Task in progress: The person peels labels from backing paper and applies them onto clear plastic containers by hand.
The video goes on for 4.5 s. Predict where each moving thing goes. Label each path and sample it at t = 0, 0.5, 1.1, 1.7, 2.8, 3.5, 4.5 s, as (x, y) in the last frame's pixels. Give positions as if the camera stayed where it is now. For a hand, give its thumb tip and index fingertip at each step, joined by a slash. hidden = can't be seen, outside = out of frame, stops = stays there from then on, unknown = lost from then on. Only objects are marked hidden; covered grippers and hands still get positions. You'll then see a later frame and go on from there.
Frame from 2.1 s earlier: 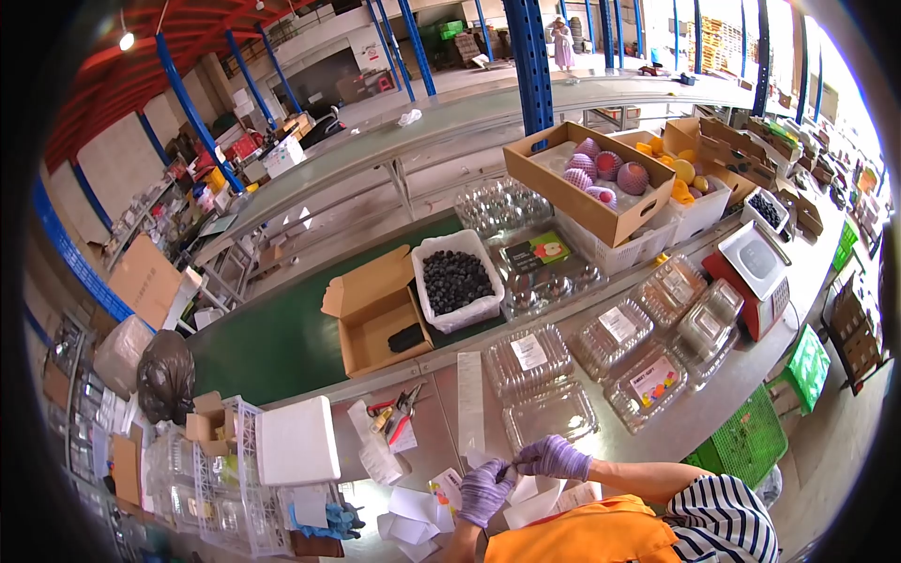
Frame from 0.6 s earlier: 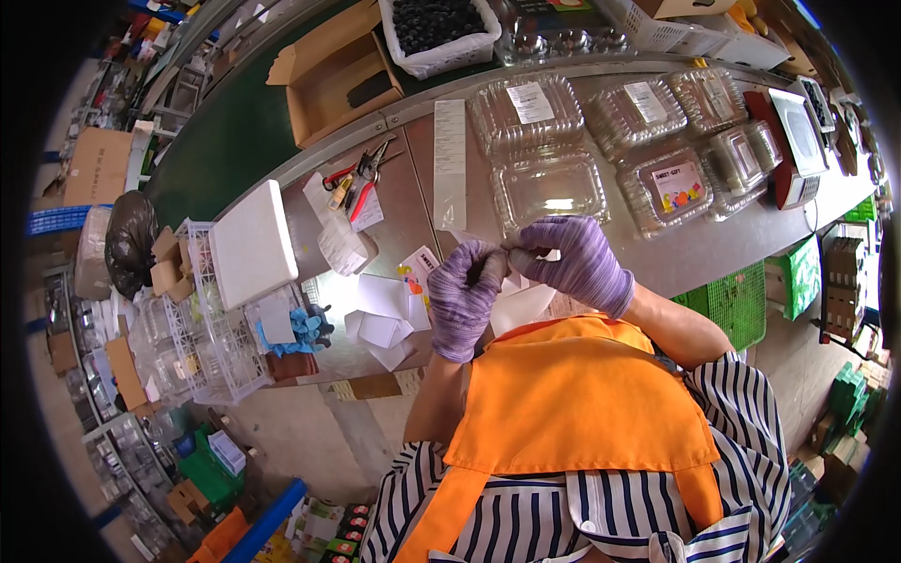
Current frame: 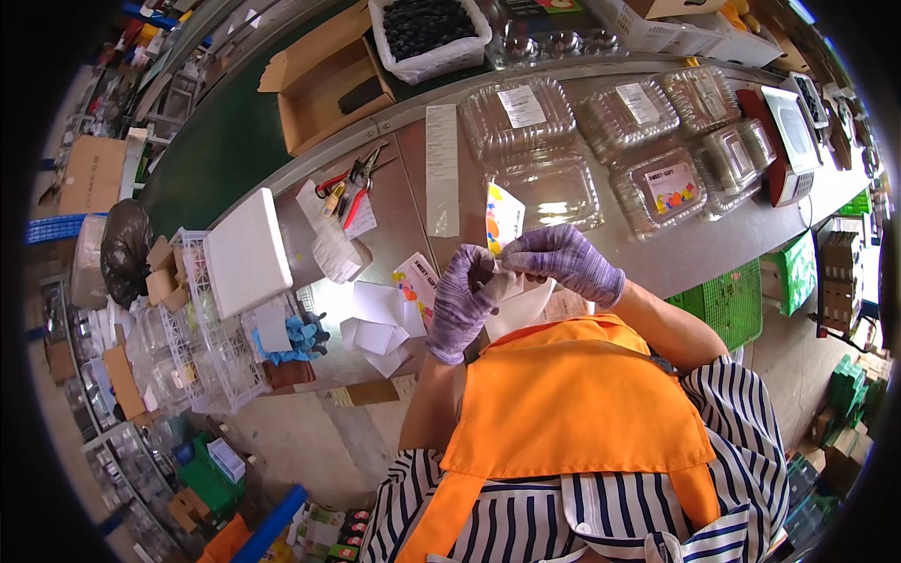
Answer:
clear clamshell container: (531, 155) (531, 155) (531, 155) (532, 156) (582, 128) (641, 149) (639, 148)
pink Sweet Gift sticker: (503, 218) (560, 181) (551, 192) (552, 193) (613, 175) (664, 184) (663, 182)
white backing sheet: hidden (410, 268) (534, 281) (520, 256) (488, 267) (376, 322) (376, 322)
left hand: (502, 267)/(493, 270) (385, 246)/(386, 248) (519, 235)/(536, 205) (490, 247)/(491, 221) (469, 235)/(462, 210) (349, 302)/(327, 292) (453, 221)/(442, 208)
right hand: (514, 261)/(505, 261) (590, 202)/(587, 192) (602, 205)/(598, 189) (588, 195)/(595, 179) (662, 171)/(660, 142) (682, 170)/(681, 151) (546, 248)/(537, 240)

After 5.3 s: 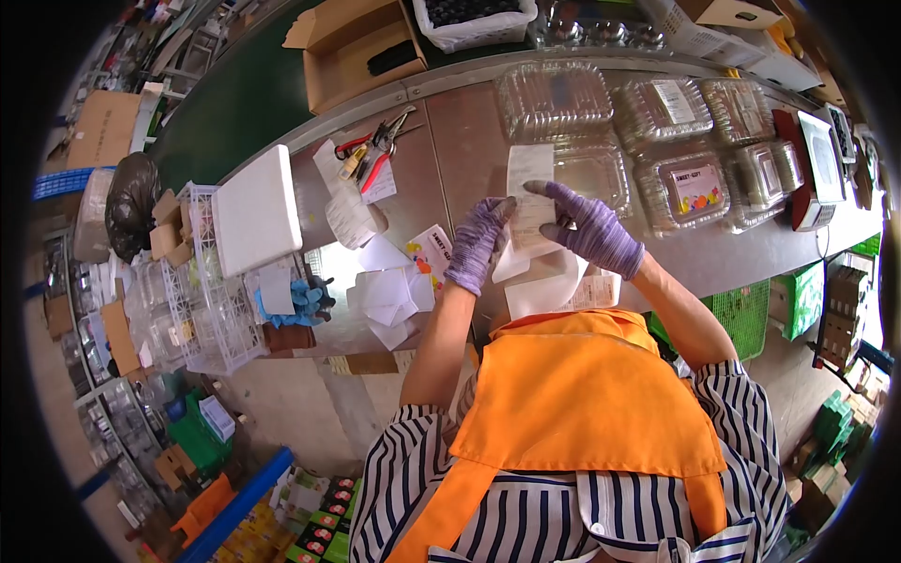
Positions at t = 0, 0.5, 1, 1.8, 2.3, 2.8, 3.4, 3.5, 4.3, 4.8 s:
short white label strip: (531, 204) (509, 198) (479, 154) (454, 141) stops
long curled white label strip: (556, 286) (556, 286) (556, 286) (571, 274) (558, 228) (506, 202) (490, 198) stops
small white printed label: hidden hidden hidden hidden hidden (577, 232) (561, 74) stops
left hand: (513, 199)/(515, 219) (491, 188)/(498, 193) (455, 143)/(444, 143) (569, 287)/(556, 259) (567, 250)/(564, 248) (538, 233)/(538, 247) (518, 297)/(497, 283) (496, 297)/(479, 286) (464, 298)/(449, 269) (457, 282)/(450, 271)
right hand: (550, 232)/(536, 184) (542, 209)/(535, 190) (561, 91)/(577, 79) (604, 292)/(600, 267) (607, 255)/(613, 241) (583, 253)/(577, 241) (564, 68)/(574, 63) (560, 68)/(571, 61) (530, 279)/(527, 262) (506, 283)/(504, 272)

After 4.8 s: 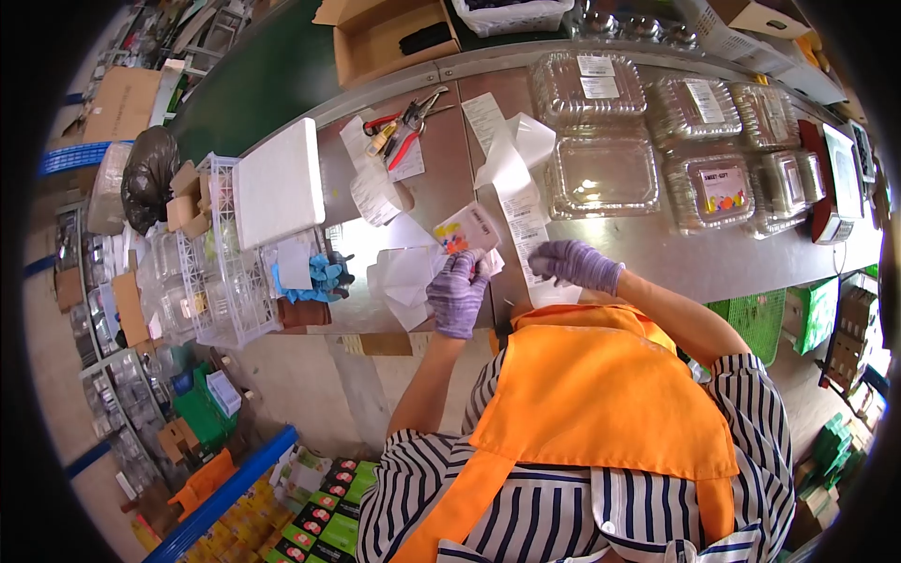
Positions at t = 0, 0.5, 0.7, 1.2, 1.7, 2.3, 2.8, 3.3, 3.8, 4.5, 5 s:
pink Sweet Gift sticker: (466, 232) (540, 188) (547, 187) (548, 173) (523, 204) (529, 209) (538, 220) (540, 217) (553, 194) (628, 170) (624, 161)
white backing sheets: hidden hidden hidden hidden hidden hidden hidden hidden hidden (487, 263) (579, 281)
left hand: (484, 264)/(477, 252) (504, 243)/(516, 251) (523, 241)/(529, 243) (528, 235)/(531, 234) (555, 239)/(550, 236) (553, 240)/(552, 237) (550, 242)/(549, 241) (549, 245)/(550, 244) (555, 234)/(550, 232) (484, 220)/(493, 206) (593, 218)/(614, 177)
right hand: (534, 268)/(531, 257) (566, 213)/(559, 179) (572, 210)/(565, 175) (583, 212)/(581, 180) (573, 246)/(571, 227) (574, 246)/(571, 229) (574, 249)/(568, 235) (574, 247)/(568, 236) (574, 235)/(564, 228) (654, 189)/(654, 180) (648, 189)/(648, 177)

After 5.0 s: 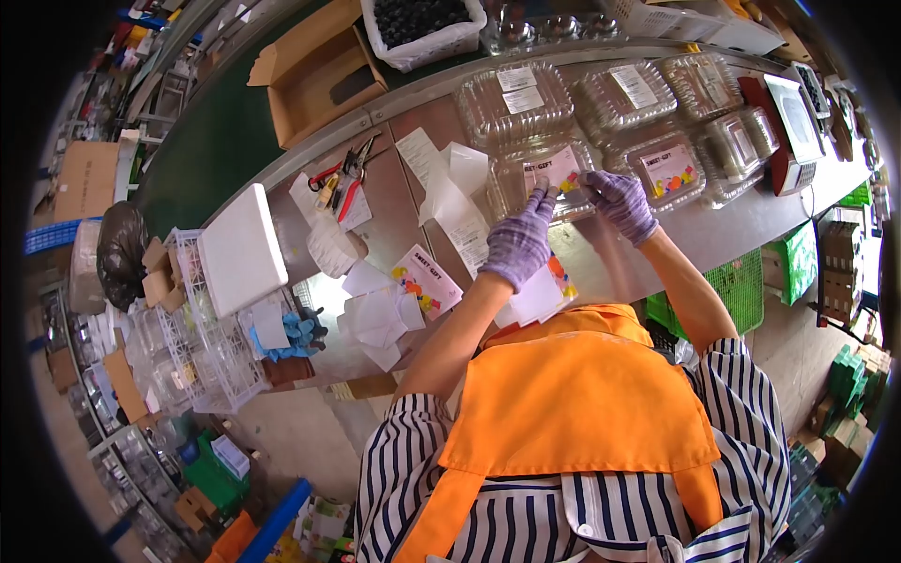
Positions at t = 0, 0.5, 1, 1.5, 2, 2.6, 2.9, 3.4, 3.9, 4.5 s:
clear clamshell container: (529, 142) (529, 142) (530, 143) (533, 136) (642, 117) (644, 134) stops
pink Sweet Gift sticker: (550, 172) (545, 175) (548, 178) (550, 175) (669, 162) (671, 170) stops
pink Sweet Gift sticker: (555, 277) (542, 264) (526, 256) (507, 242) (501, 243) (534, 238) (515, 246) (552, 225) (535, 195) (508, 192)
white backing sheets: (532, 297) (529, 284) (517, 280) (494, 266) (491, 266) (524, 267) (512, 271) (489, 295) (517, 301) (535, 318)
small white printed label: (522, 100) (522, 100) (521, 100) (523, 104) (632, 60) (643, 94) stops
small white printed label: (515, 79) (515, 79) (514, 79) (517, 83) (618, 38) (632, 75) stops
left hand: (534, 232)/(548, 188) (519, 226)/(529, 192) (486, 236)/(486, 214) (506, 210)/(503, 205) (485, 206)/(478, 200) (495, 192)/(485, 186) (474, 199)/(473, 194) (487, 210)/(494, 207) (505, 218)/(508, 218) (516, 225)/(521, 219)
right hand: (586, 191)/(583, 179) (558, 213)/(549, 184) (610, 161)/(601, 160) (593, 172)/(586, 163) (705, 157)/(698, 139) (557, 221)/(552, 220) (555, 219)/(540, 211) (575, 196)/(566, 196) (551, 200)/(546, 176) (540, 230)/(533, 210)

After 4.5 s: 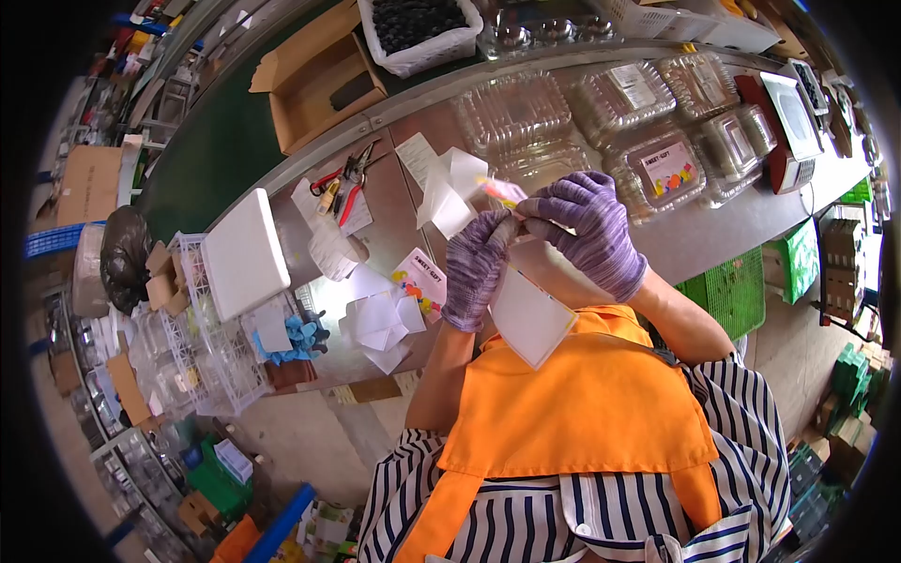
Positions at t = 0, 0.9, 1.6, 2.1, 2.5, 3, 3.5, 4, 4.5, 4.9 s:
long curled white label strip: (450, 200) (450, 200) (450, 200) (450, 200) (450, 200) (450, 200) (450, 200) (452, 244) (478, 245) (486, 249)
pink Sweet Gift sticker: (503, 193) (526, 241) (516, 209) (549, 181) (547, 185) (548, 175) stops
white backing sheets: (531, 317) (530, 315) (478, 284) (494, 303) (518, 287) (400, 321) (368, 308) stops
left hand: (512, 226)/(517, 220) (515, 237)/(515, 233) (441, 230)/(439, 234) (491, 239)/(503, 210) (520, 238)/(521, 195) (372, 276)/(369, 252) (347, 261)/(333, 257) (460, 219)/(459, 224) (504, 289)/(484, 286) (427, 209)/(417, 207)
right hand: (535, 230)/(527, 210) (538, 247)/(535, 232) (562, 195)/(552, 197) (586, 194)/(583, 186) (604, 178)/(600, 164) (586, 176)/(584, 165) (494, 233)/(487, 226) (492, 231)/(484, 215) (513, 89)/(525, 76) (509, 84)/(508, 45)

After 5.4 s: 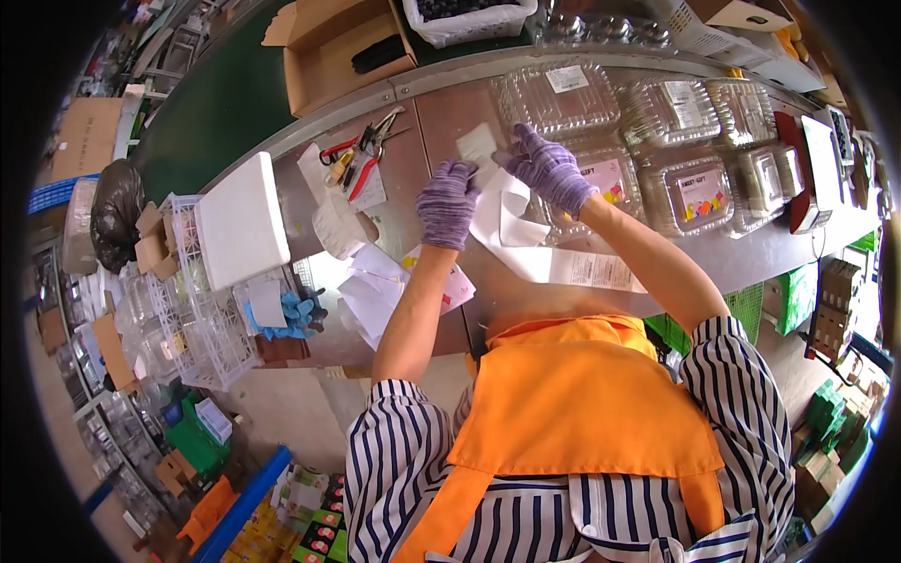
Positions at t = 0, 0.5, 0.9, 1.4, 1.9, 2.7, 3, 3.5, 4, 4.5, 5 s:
clear clamshell container: (572, 142) (572, 142) (572, 142) (572, 142) (567, 142) (560, 155) (578, 143) (687, 152) (691, 159) stops
short white label strip: (479, 152) (475, 170) (472, 174) (494, 150) (480, 160) (480, 160) (480, 160) (480, 160) (541, 163) (529, 173) (484, 127)
pink Sweet Gift sticker: (602, 183) (602, 183) (602, 183) (602, 183) (581, 191) (575, 189) (593, 190) (711, 193) stops
small white printed label: (566, 79) (566, 79) (566, 79) (566, 79) (559, 80) (560, 91) (583, 64) (684, 90) (693, 97) stops
small white printed label: hidden hidden hidden (575, 98) (570, 102) (568, 113) (593, 83) (694, 112) (700, 118) stops
small white printed label: hidden hidden hidden hidden hidden hidden hidden hidden hidden (540, 192) (561, 98)
left hand: (474, 180)/(470, 170) (468, 164)/(465, 177) (462, 166)/(461, 172) (508, 183)/(489, 158) (558, 240)/(530, 202) (534, 200)/(540, 201) (549, 212)/(537, 189) (446, 173)/(423, 165) (533, 207)/(529, 185) (519, 184)/(511, 196) (430, 147)/(421, 145)
right hand: (505, 159)/(512, 132) (519, 186)/(496, 149) (523, 189)/(518, 176) (572, 106)/(596, 70) (608, 93)/(618, 77) (634, 187)/(624, 180) (636, 206)/(632, 179) (751, 191)/(746, 181) (584, 175)/(592, 133) (562, 204)/(552, 185) (561, 92)/(576, 85)

